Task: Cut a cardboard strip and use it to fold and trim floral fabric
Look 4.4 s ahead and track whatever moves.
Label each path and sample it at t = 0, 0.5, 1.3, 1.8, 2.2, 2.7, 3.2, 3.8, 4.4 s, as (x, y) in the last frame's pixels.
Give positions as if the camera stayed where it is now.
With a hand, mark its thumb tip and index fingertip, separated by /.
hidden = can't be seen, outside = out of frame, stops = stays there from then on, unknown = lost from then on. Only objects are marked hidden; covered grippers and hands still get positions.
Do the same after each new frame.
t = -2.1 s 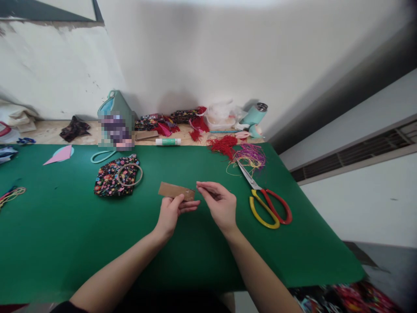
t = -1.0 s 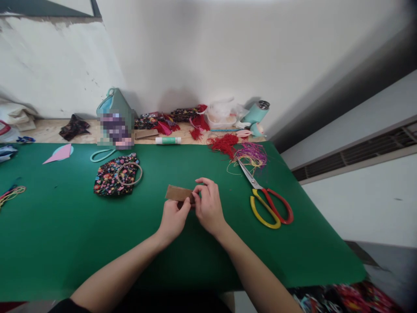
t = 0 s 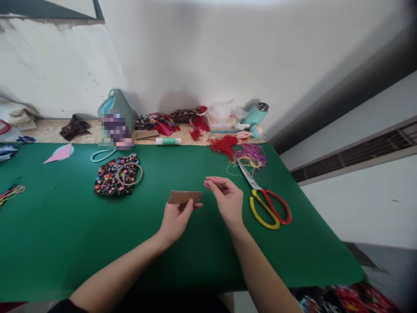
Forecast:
brown cardboard strip: (185, 197) (183, 196) (182, 194) (182, 193) (181, 192) (180, 192) (180, 192) (179, 190) (177, 190)
left hand: (195, 199)/(199, 197) (193, 197)/(198, 198) (193, 195)/(198, 198) (193, 195)/(198, 198) (190, 194)/(194, 196) (190, 194)/(192, 196) (190, 195)/(193, 195) (188, 192)/(192, 196) (185, 191)/(189, 209)
right hand: (209, 182)/(209, 181) (214, 181)/(209, 176) (218, 186)/(215, 190) (217, 181)/(218, 192) (206, 185)/(204, 182) (202, 189)/(201, 191) (200, 191)/(197, 191) (196, 196)/(193, 198) (196, 195)/(191, 194)

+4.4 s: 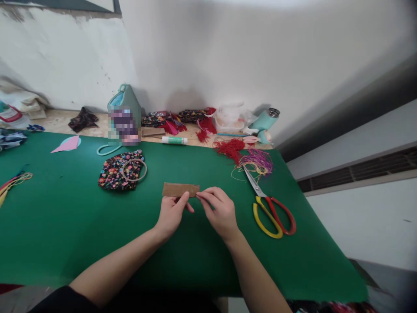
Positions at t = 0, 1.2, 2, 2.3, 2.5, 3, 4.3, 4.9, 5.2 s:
left hand: (189, 192)/(192, 211) (189, 190)/(191, 211) (190, 193)/(192, 214) (190, 192)/(191, 215) (188, 194)/(191, 214) (187, 193)/(191, 207) (191, 196)/(191, 220) (185, 189)/(185, 214) (189, 194)/(189, 218)

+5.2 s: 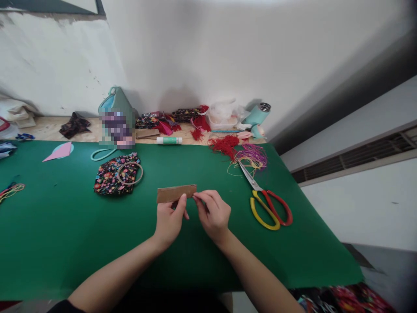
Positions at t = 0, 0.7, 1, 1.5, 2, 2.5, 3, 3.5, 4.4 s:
brown cardboard strip: (177, 193) (181, 192) (179, 190) (172, 186) (176, 187) (179, 190) (158, 174) (178, 187) (181, 193)
left hand: (186, 194)/(187, 217) (188, 195)/(188, 220) (187, 192)/(187, 218) (180, 186)/(181, 208) (185, 190)/(185, 211) (188, 193)/(186, 213) (168, 176)/(169, 188) (187, 189)/(187, 211) (191, 196)/(192, 214)
right hand: (197, 198)/(194, 195) (201, 197)/(197, 201) (199, 199)/(196, 202) (200, 203)/(195, 206) (197, 199)/(191, 194) (196, 197)/(194, 200) (197, 203)/(194, 205) (194, 200)/(194, 198) (198, 200)/(195, 197)

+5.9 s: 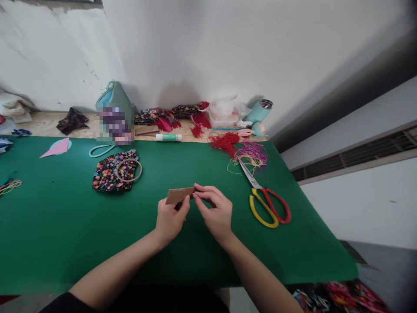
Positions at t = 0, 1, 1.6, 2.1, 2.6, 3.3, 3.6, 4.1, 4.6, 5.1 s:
left hand: (189, 197)/(191, 206) (189, 194)/(192, 208) (189, 195)/(188, 216) (190, 194)/(188, 215) (190, 194)/(187, 215) (187, 189)/(181, 212) (186, 189)/(181, 213) (187, 191)/(189, 206) stops
right hand: (196, 195)/(194, 195) (197, 196)/(192, 195) (198, 194)/(193, 194) (208, 187)/(204, 185) (209, 187)/(206, 185) (208, 189)/(205, 187) (195, 196)/(193, 196) stops

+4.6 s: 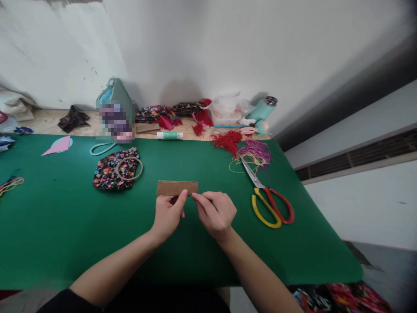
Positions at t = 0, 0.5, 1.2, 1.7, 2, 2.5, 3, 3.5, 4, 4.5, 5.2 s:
left hand: (188, 189)/(188, 206) (187, 189)/(188, 207) (189, 189)/(188, 204) (189, 190)/(186, 208) (187, 190)/(187, 207) (186, 190)/(188, 206) (186, 190)/(187, 210) (186, 188)/(183, 212) (186, 189)/(182, 211) (186, 190)/(184, 213) (188, 195)/(191, 205)

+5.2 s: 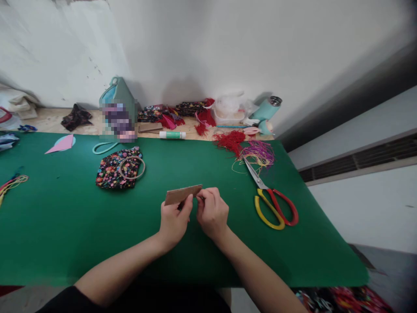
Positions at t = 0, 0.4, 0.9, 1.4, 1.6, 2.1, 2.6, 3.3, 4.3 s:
brown cardboard strip: (183, 193) (176, 186) (180, 188) (181, 190) (181, 192) (181, 193) (171, 182) (179, 191) (179, 189)
left hand: (191, 195)/(194, 206) (186, 187)/(183, 212) (190, 190)/(191, 207) (190, 192)/(193, 205) (190, 193)/(194, 202) (190, 193)/(194, 204) (182, 184)/(179, 209) (188, 193)/(190, 208) (188, 190)/(187, 212)

